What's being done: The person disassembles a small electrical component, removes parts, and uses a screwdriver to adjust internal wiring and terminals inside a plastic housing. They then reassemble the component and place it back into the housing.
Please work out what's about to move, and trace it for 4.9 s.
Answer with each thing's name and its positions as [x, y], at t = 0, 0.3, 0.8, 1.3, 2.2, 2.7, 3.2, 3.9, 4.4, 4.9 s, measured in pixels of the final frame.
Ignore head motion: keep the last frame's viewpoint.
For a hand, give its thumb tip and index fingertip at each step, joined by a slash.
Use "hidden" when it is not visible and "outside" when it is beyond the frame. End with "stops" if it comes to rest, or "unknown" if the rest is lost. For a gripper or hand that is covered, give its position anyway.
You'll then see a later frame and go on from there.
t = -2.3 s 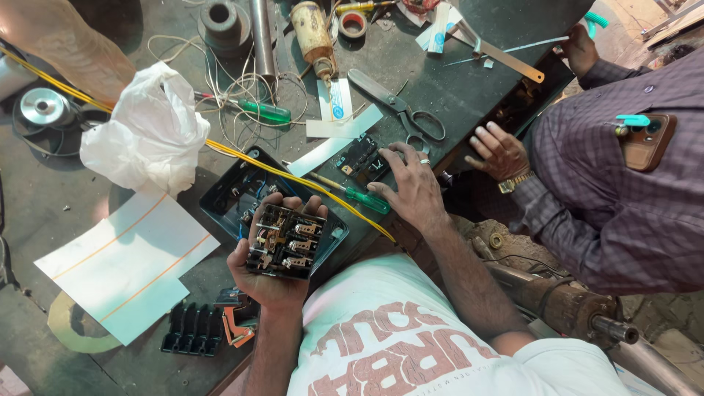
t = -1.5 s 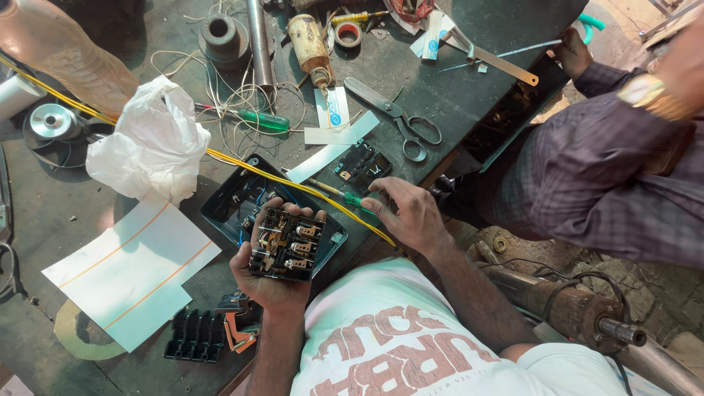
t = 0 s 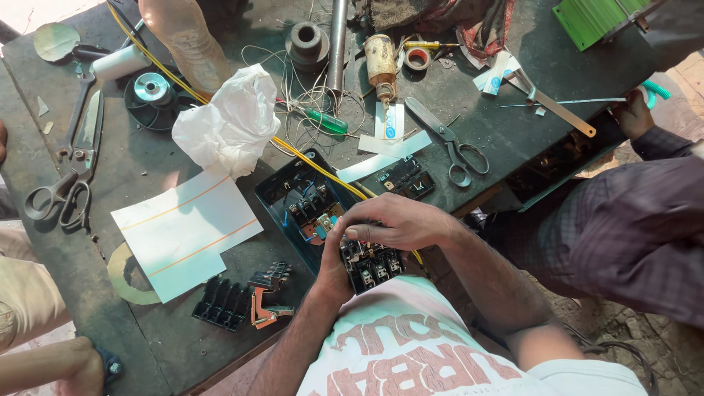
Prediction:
black contactor block with metal terminals: [372, 262] [373, 262] [373, 264] [373, 263] [351, 254] [345, 258] [342, 259] [349, 259] [343, 261] [341, 263]
left hand: [336, 221]/[371, 220] [336, 221]/[375, 221] [340, 221]/[375, 223] [343, 232]/[376, 219] [319, 232]/[362, 218] [311, 234]/[355, 217] [306, 239]/[350, 221] [317, 247]/[353, 224] [308, 242]/[348, 224] [305, 242]/[347, 223]
right hand: [348, 238]/[339, 229] [349, 247]/[337, 234] [346, 245]/[333, 231] [350, 238]/[348, 232] [388, 210]/[382, 205] [376, 257]/[371, 234] [399, 246]/[392, 237] [394, 258]/[389, 251] stops

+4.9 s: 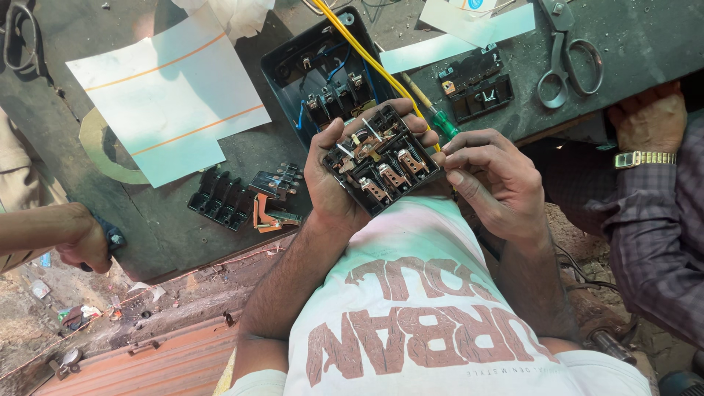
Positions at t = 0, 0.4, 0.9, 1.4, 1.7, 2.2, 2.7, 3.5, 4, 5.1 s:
black contactor block with metal terminals: [380, 160] [381, 161] [385, 152] [434, 136] [464, 134] [500, 80] outside [394, 87] [398, 129] [408, 133]
small white strip piece: hidden hidden hidden hidden hidden outside [592, 125] [492, 139] hidden hidden
left hand: [334, 116]/[404, 101] [336, 118]/[404, 102] [342, 117]/[404, 99] [409, 93]/[456, 78] [449, 83]/[486, 88] [499, 17]/[538, 14] [499, 4]/outside [357, 30]/[417, 17] [353, 72]/[437, 69] [371, 63]/[435, 70]
right hand: [452, 173]/[448, 159] [452, 174]/[449, 160] [455, 175]/[454, 164] [489, 162]/[497, 140] [503, 132]/[512, 90] [629, 90]/[650, 68] [560, 129]/[570, 114] [476, 138]/[485, 124] [450, 212]/[472, 137] [404, 184]/[421, 125]

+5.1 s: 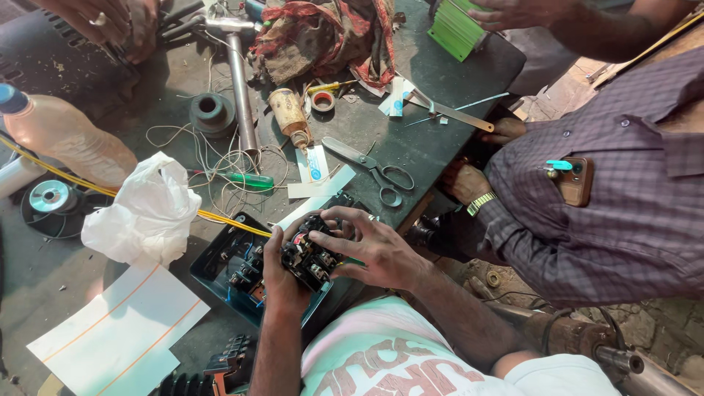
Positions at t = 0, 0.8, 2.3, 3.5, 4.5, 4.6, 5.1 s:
black contactor block with metal terminals: [315, 251] [319, 252] [317, 252] [397, 162] [439, 140] stops
left hand: [273, 228]/[313, 212] [285, 229]/[324, 215] [279, 228]/[323, 211] [321, 236]/[341, 220] [325, 238]/[346, 231] stops
right hand: [332, 282]/[309, 240] [332, 279]/[323, 238] [334, 277]/[322, 242] [415, 179]/[427, 145] [458, 157]/[461, 131] stops

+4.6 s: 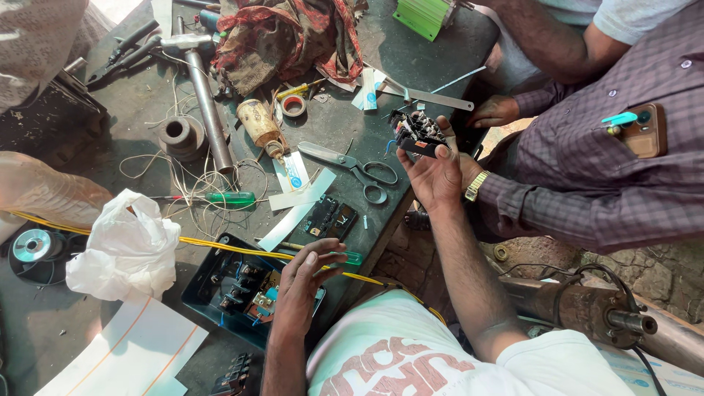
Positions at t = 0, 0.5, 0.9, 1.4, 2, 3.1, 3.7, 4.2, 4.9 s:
left hand: [314, 254]/[336, 243] [312, 254]/[335, 245] [312, 255]/[335, 245] [313, 254]/[335, 244] [313, 255]/[335, 242] [311, 262]/[332, 250] [299, 295]/[308, 276] outside/[277, 379] [278, 352]/[242, 333]
right hand: [440, 152]/[440, 118] [441, 151]/[440, 117] [441, 150]/[439, 116] [441, 149]/[437, 113] [445, 143]/[441, 111] [402, 181]/[398, 146] [367, 198]/[351, 187] [295, 261]/[290, 256] [321, 234]/[318, 226]

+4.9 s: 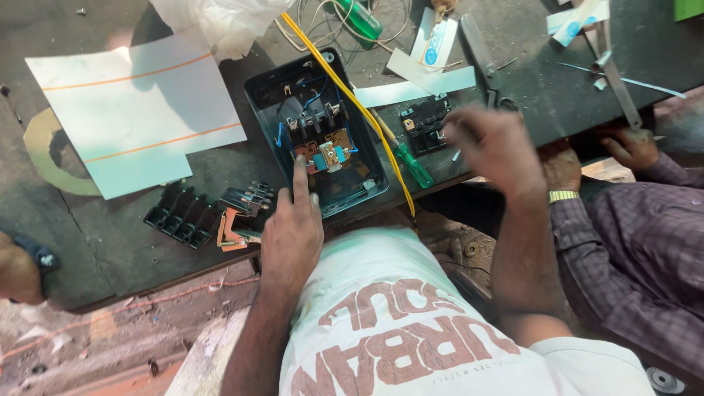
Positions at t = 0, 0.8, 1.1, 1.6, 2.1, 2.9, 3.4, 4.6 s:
green-handled screwdriver with yellowish shaft: [398, 146] [501, 223] [458, 232] [417, 201] [389, 190] [391, 198] [392, 199] [398, 184]
dark plastic housing with wiring: [316, 134] [316, 134] [373, 147] [354, 143] [352, 137] [353, 143] stops
left hand: [315, 200]/[294, 156] [344, 184]/[326, 144] [387, 132]/[379, 106] [381, 110]/[370, 102] [380, 101]/[372, 92] [379, 110]/[374, 98] stops
right hand: [445, 130]/[447, 119] [526, 247]/[517, 223] [478, 254]/[477, 231] [436, 224]/[435, 202] [416, 208]/[405, 211] [423, 208]/[404, 222] [419, 208]/[403, 221] [416, 198]/[429, 199]

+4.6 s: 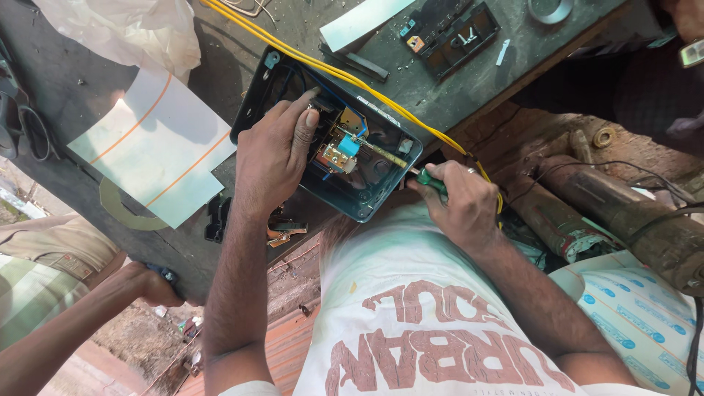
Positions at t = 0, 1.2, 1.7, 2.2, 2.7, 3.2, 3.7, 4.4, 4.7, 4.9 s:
green-handled screwdriver with yellowish shaft: [396, 161] [399, 166] [401, 161] [470, 199] [460, 213] [431, 222] [399, 195] [394, 197] [395, 190] [386, 207]
dark plastic housing with wiring: [328, 134] [327, 135] [326, 132] [326, 135] [330, 136] [329, 151] stops
left hand: [313, 112]/[315, 92] [335, 115]/[320, 95] [333, 114]/[321, 94] [332, 117]/[321, 96] [326, 133]/[315, 100] [318, 143]/[314, 109] [322, 145]/[319, 106] [323, 146]/[320, 111] [318, 145]/[318, 108] [329, 159]/[312, 112]
right hand: [410, 184]/[434, 174] [420, 185]/[428, 174] [412, 186]/[426, 170] [488, 222]/[495, 204] [476, 233]/[481, 218] [447, 253]/[458, 230] [413, 219]/[414, 214] [401, 223]/[414, 205] [405, 209]/[422, 217] [387, 240]/[422, 213]

